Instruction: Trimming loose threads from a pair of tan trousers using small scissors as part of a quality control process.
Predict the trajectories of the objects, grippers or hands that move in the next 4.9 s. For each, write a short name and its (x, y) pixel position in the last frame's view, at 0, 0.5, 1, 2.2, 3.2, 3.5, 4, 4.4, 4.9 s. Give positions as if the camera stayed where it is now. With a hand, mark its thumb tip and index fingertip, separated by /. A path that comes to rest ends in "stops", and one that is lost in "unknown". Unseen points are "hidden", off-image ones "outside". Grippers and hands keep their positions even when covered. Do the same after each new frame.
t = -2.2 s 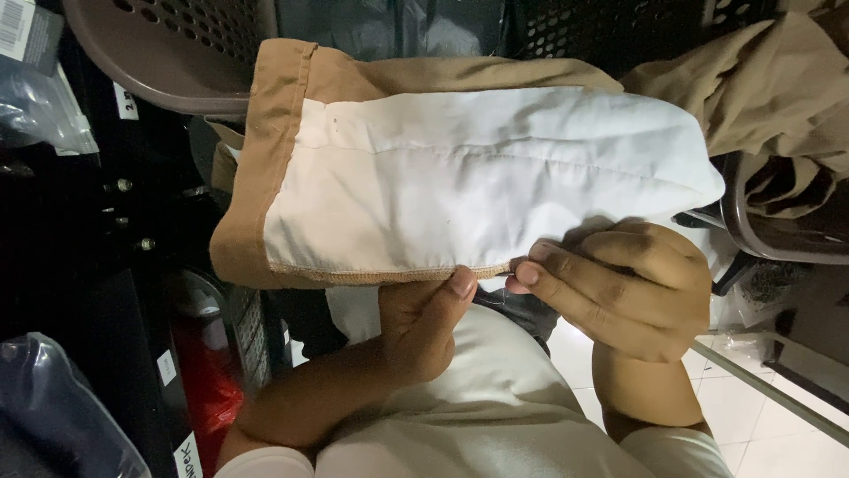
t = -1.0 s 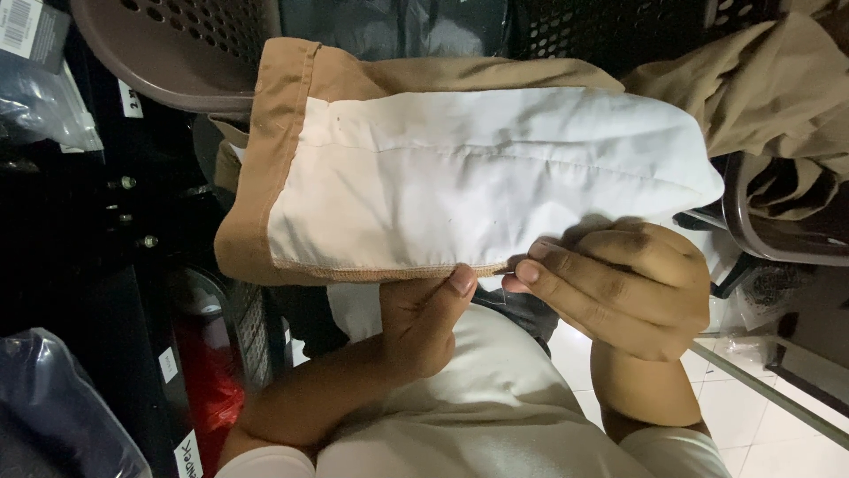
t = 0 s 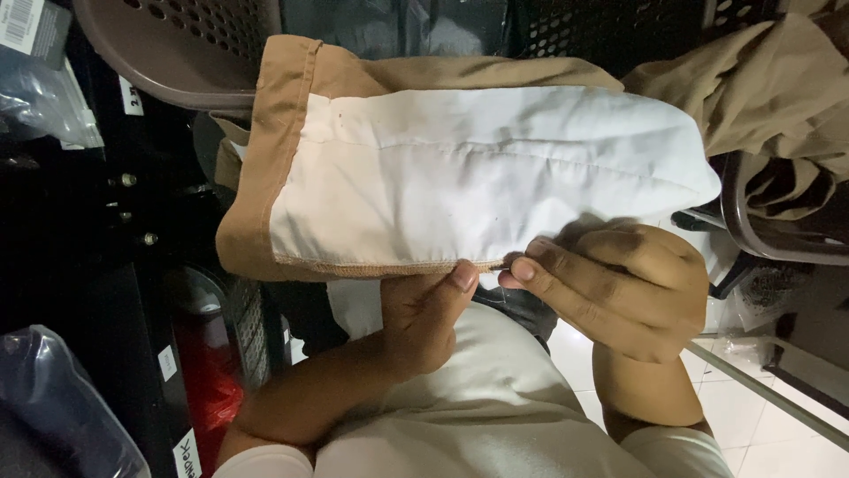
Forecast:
tan trousers with white pocket lining: (446, 169) (446, 167) (444, 167) (442, 165) (449, 155) (469, 165) (473, 173) (475, 186) (478, 181)
small black thread scissors: (504, 270) (504, 269) (501, 271) (498, 270) (623, 308) (574, 308) (591, 311) (600, 289) (544, 301)
left hand: (469, 270)/(458, 306) (471, 270)/(442, 310) (467, 269)/(444, 306) (467, 264)/(481, 277) (416, 258)/(421, 267) (428, 261)/(449, 259) (502, 274)/(505, 266) (513, 281)/(502, 301) (519, 270)/(515, 252)
right hand: (511, 268)/(523, 264) (523, 272)/(521, 269) (511, 268)/(520, 267) (509, 268)/(512, 267) (598, 261)/(595, 255) (551, 241)/(546, 251) (567, 241)/(576, 259) (597, 315)/(615, 272) (538, 316)/(565, 293)

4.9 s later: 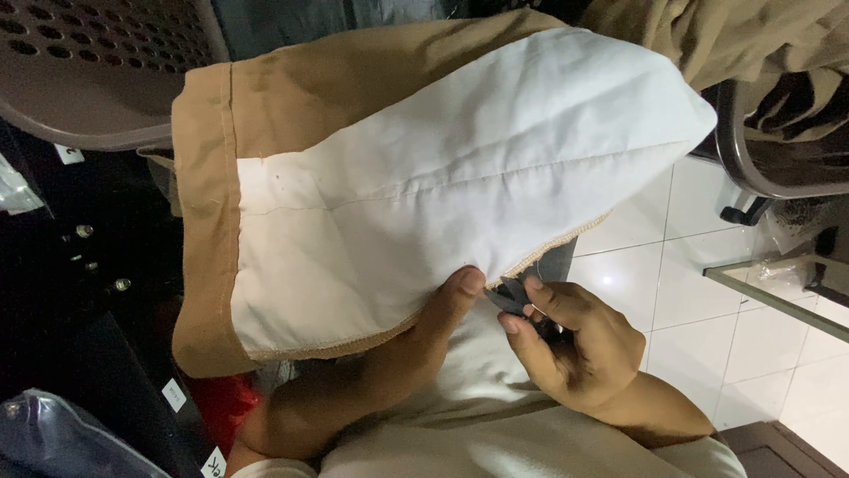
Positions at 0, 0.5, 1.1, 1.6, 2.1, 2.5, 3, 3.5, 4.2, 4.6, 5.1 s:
tan trousers with white pocket lining: (418, 183) (417, 184) (419, 183) (416, 182) (418, 181) (417, 181) (418, 180) (418, 179) (407, 178) (400, 163) (413, 171)
small black thread scissors: (517, 299) (519, 300) (512, 302) (512, 303) (508, 297) (508, 297) (506, 295) (521, 304) (492, 340) (619, 254) (589, 242)
left hand: (474, 279)/(476, 253) (471, 275)/(481, 301) (476, 280)/(456, 238) (470, 272)/(476, 261) (474, 278)/(481, 279) (471, 272)/(479, 266) (472, 282)/(474, 262) (464, 288)/(467, 255) (435, 264)/(423, 225) (440, 268)/(436, 237) (438, 253)/(463, 271)
right hand: (513, 316)/(539, 288) (515, 311)/(541, 293) (503, 314)/(531, 293) (510, 313)/(534, 298) (508, 306)/(530, 292) (508, 304)/(531, 289) (507, 304)/(526, 293) (513, 325)/(551, 298) (469, 302)/(454, 293) (585, 252)/(555, 252) (521, 229)/(536, 265)

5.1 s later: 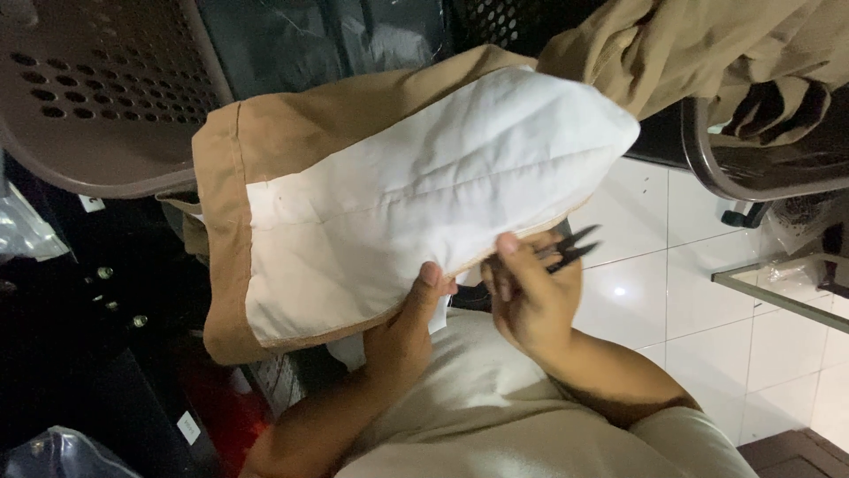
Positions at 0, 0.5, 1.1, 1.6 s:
small black thread scissors: (564, 250) (578, 331) (501, 294) (490, 300)
left hand: (429, 270)/(455, 286) (452, 284)/(468, 292) (465, 296)/(467, 283) (462, 292)/(455, 327)
right hand: (500, 242)/(518, 275) (545, 316)/(553, 294) (486, 311)/(504, 270) (487, 309)/(498, 279)

